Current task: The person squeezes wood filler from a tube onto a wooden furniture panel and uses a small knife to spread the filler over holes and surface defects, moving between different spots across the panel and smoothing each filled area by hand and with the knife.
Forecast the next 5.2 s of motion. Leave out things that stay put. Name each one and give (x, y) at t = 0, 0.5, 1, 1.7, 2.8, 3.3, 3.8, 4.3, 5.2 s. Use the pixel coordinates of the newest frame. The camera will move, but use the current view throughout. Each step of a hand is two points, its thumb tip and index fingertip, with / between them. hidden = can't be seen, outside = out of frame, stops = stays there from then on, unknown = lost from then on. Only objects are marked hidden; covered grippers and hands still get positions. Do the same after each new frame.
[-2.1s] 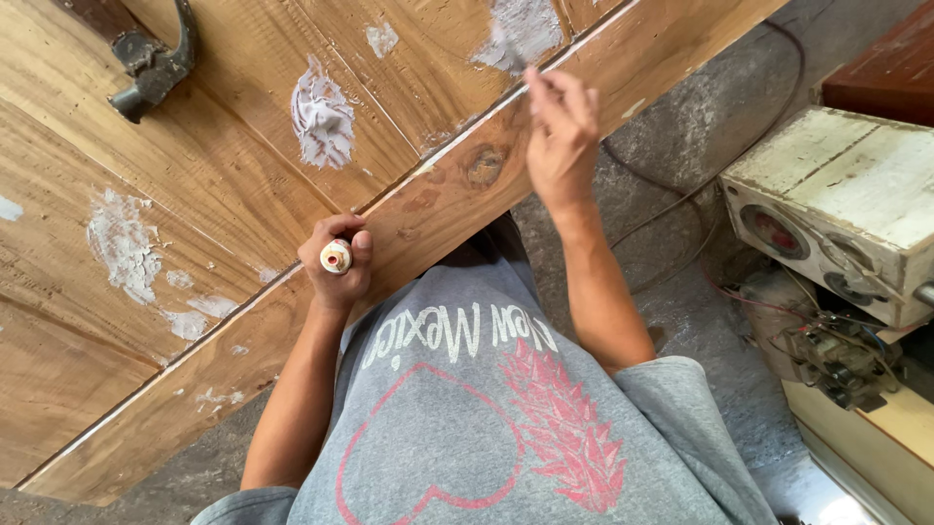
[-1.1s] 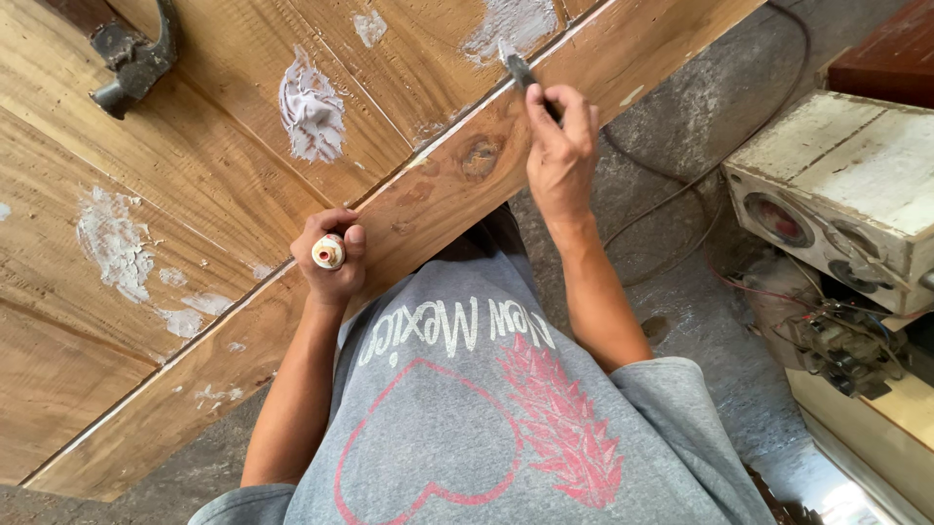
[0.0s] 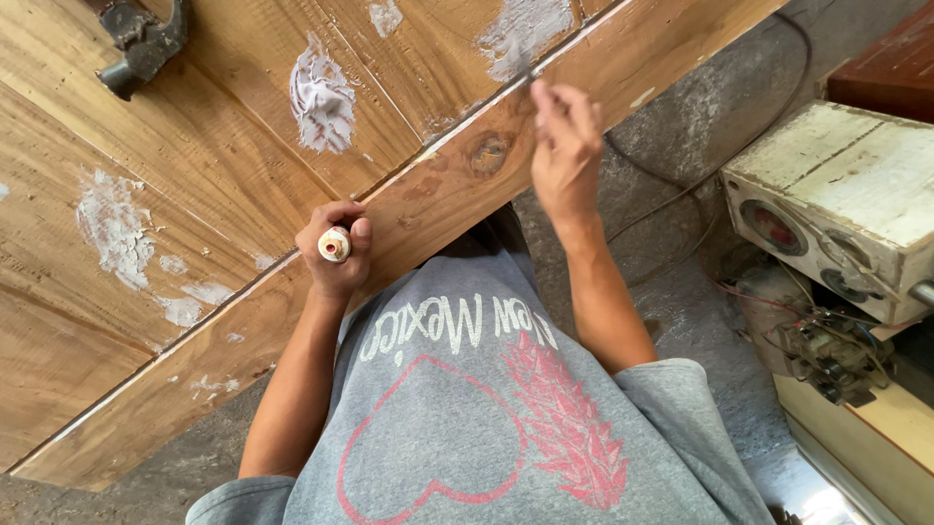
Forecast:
small putty knife: (528, 73) (498, 83) (529, 74) (482, 76) (383, 131) (361, 121) (438, 46) outside outside
small cream-colored tube: (334, 245) (335, 246) (335, 243) (336, 241) (354, 231) (357, 234) (351, 235) stops
left hand: (366, 219)/(355, 208) (366, 219)/(356, 210) (365, 217)/(356, 207) (366, 216)/(356, 206) (378, 203)/(364, 217) stops
right hand: (541, 117)/(533, 83) (526, 128)/(514, 91) (541, 119)/(531, 82) (509, 122)/(498, 88) (431, 157)/(396, 131) (413, 145)/(376, 120) (473, 70)/(452, 41) (538, 24)/outside (548, 17)/outside

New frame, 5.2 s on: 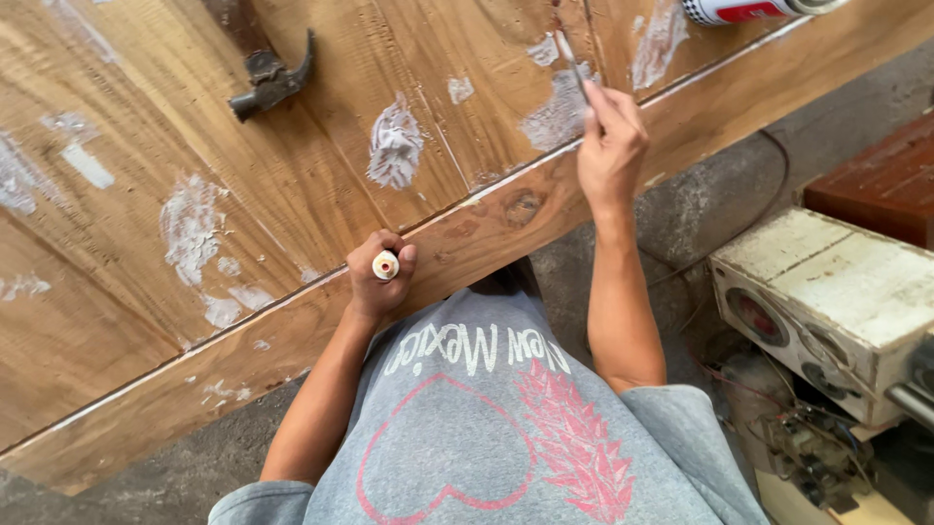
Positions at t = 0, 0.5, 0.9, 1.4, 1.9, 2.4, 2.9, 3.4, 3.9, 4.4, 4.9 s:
small putty knife: (576, 76) (553, 123) (573, 105) (556, 103) (584, 111) (588, 127) (508, 75) (362, 67) outside outside outside
small cream-colored tube: (385, 265) (390, 262) (375, 253) outside outside outside outside outside outside outside outside
claw hammer: (257, 54) (257, 54) (257, 54) outside outside outside outside outside outside outside outside
left hand: (412, 245)/(401, 252) (416, 243)/(403, 250) (403, 231)/(396, 235) outside outside/(147, 15) outside outside outside outside outside outside
right hand: (582, 111)/(579, 85) (573, 148)/(569, 121) (586, 136)/(588, 112) (571, 128)/(567, 102) (598, 140)/(597, 113) (599, 152)/(598, 128) (525, 97)/(516, 72) (388, 95)/(374, 71) (314, 24)/outside outside outside

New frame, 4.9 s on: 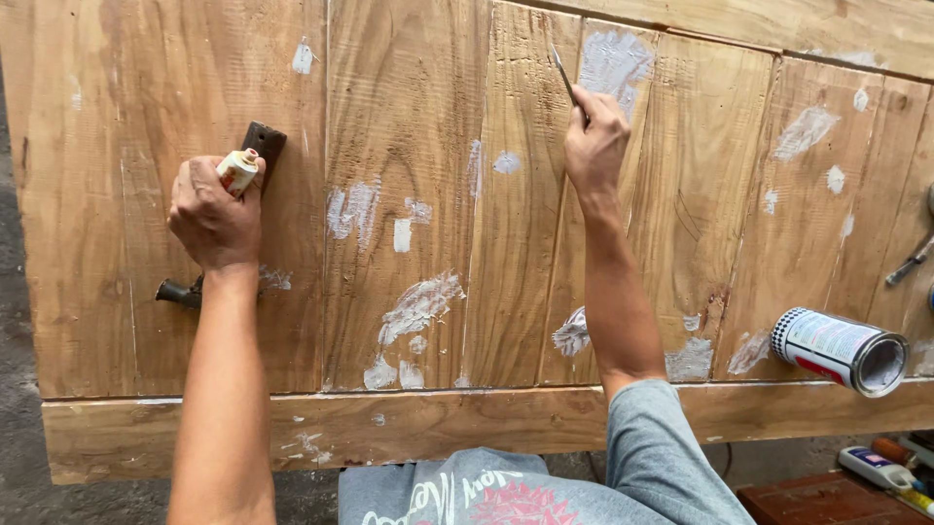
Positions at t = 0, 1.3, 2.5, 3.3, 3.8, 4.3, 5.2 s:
small putty knife: (568, 85) (555, 84) (556, 78) (602, 269) (582, 357) (556, 352) (542, 84)
small cream-colored tube: (238, 171) (233, 174) (235, 172) (215, 167) (202, 162) (189, 157) (231, 169)
claw hammer: (233, 219) (232, 220) (235, 219) (218, 213) (210, 207) (202, 202) (226, 215)
left hand: (259, 158)/(226, 173) (255, 164)/(221, 175) (258, 161)/(221, 174) (238, 170)/(191, 161) unknown
right hand: (578, 109)/(576, 87) (569, 108)/(559, 91) (558, 104)/(560, 87) (613, 292)/(612, 271) (588, 383)/(590, 363) (568, 364)/(565, 344) (540, 105)/(542, 85)

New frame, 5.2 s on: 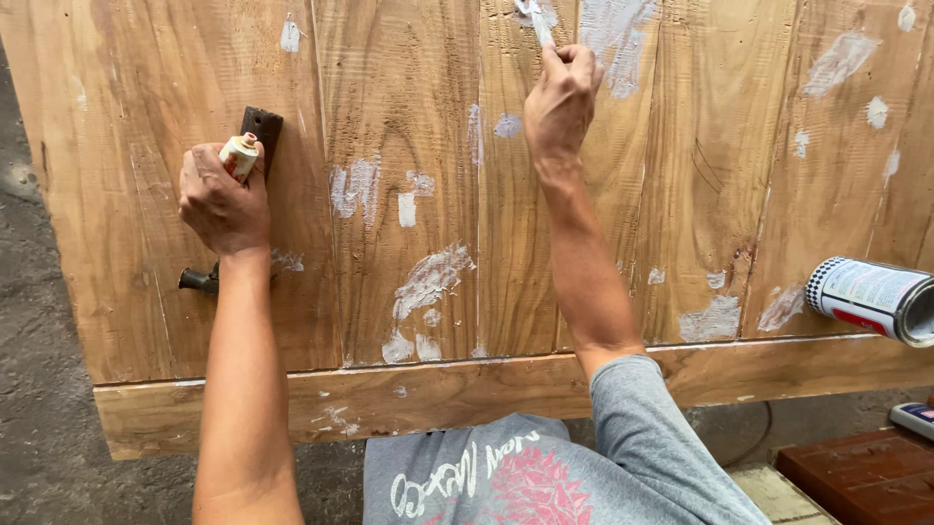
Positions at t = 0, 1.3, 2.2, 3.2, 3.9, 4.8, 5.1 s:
small putty knife: (546, 38) (537, 34) (501, 34) (565, 36) (487, 42) (542, 52) (547, 47)
right hand: (545, 62)/(546, 39) (548, 62)/(539, 38) (499, 66)/(502, 37) (563, 63)/(559, 36) (509, 75)/(501, 53) (547, 83)/(545, 60) (536, 83)/(551, 54)

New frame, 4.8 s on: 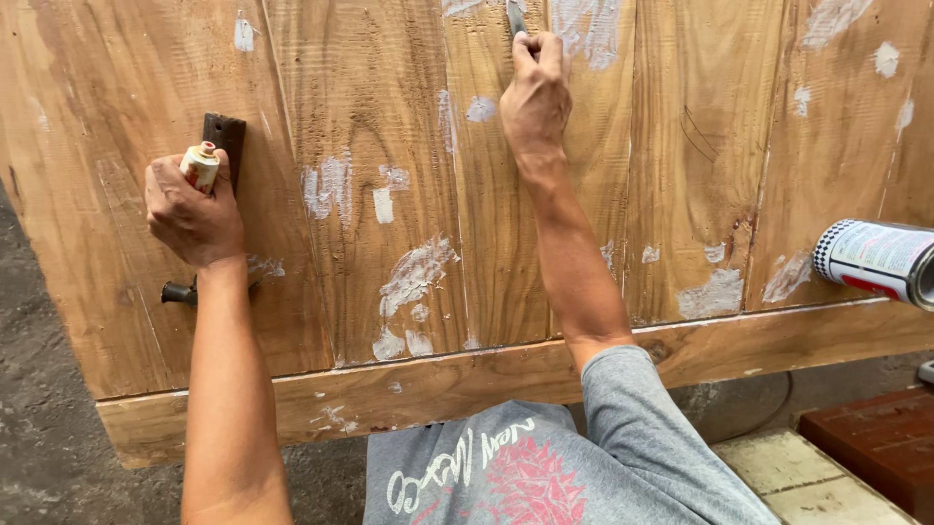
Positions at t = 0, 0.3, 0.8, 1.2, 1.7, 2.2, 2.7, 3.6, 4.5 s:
small putty knife: (518, 23) (523, 18) (497, 24) (479, 27) (530, 18) (488, 32) (489, 39) (496, 70) (519, 19)
right hand: (526, 57)/(522, 32) (514, 58)/(528, 25) (511, 57)/(506, 32) (498, 58)/(492, 37) (531, 62)/(526, 36) (505, 65)/(499, 46) (497, 76)/(498, 51) (515, 105)/(505, 79) (522, 48)/(523, 21)

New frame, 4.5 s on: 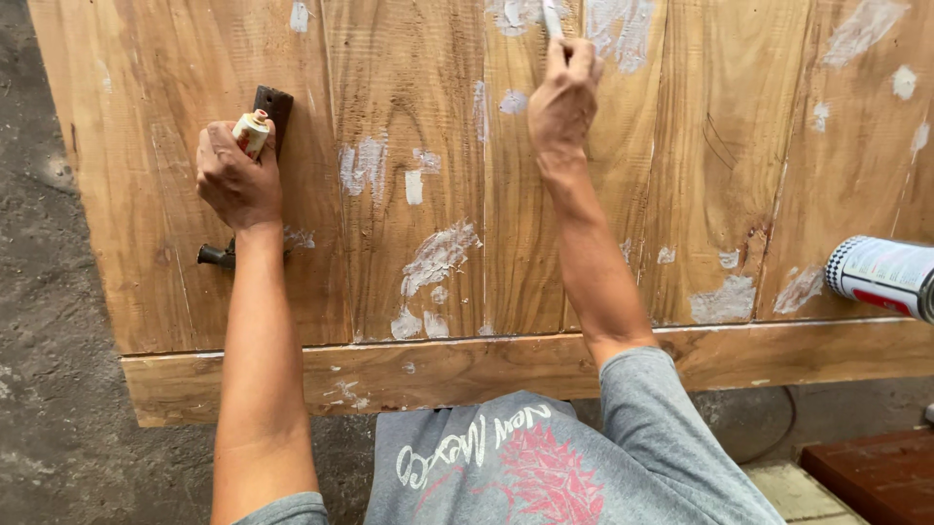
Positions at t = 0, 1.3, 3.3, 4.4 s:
small putty knife: (553, 26) (520, 44) (595, 291) (593, 16)
right hand: (554, 53)/(557, 28) (539, 63)/(525, 49) (611, 307)/(606, 287) (606, 35)/(599, 13)

